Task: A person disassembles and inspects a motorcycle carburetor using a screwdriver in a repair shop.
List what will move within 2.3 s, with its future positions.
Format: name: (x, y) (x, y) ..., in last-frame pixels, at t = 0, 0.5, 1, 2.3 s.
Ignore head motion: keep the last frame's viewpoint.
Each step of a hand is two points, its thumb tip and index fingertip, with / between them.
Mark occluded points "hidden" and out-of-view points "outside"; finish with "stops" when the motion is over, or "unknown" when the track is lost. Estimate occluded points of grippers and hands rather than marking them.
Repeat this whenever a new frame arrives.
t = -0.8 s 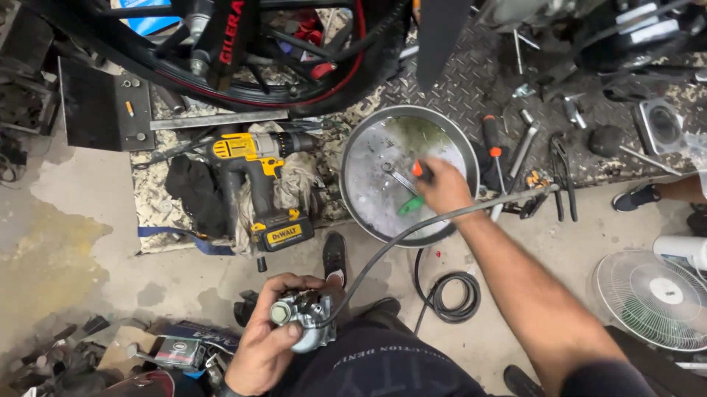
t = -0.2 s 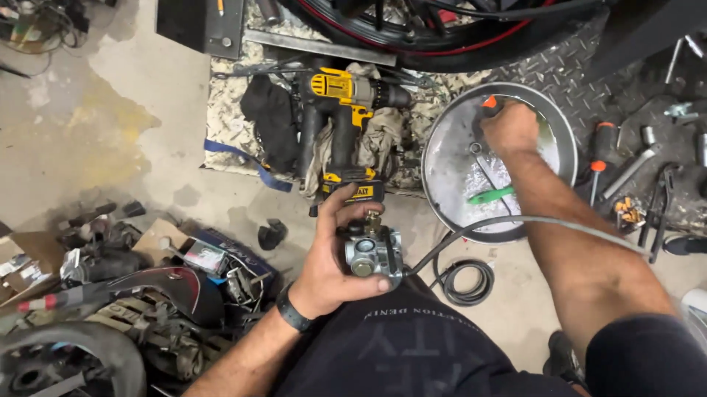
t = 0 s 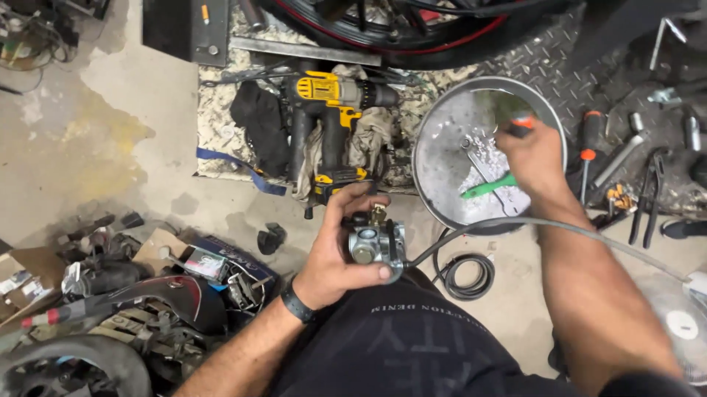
silver carburetor with attached cable: (376, 243) (474, 296) (562, 381) outside
black and orange screwdriver: (519, 126) (592, 293) outside outside
left hand: (389, 277)/(364, 185) (492, 315)/(481, 251) outside/(572, 347) outside/(588, 369)
right hand: (501, 137)/(503, 132) (549, 276)/(562, 273) outside outside

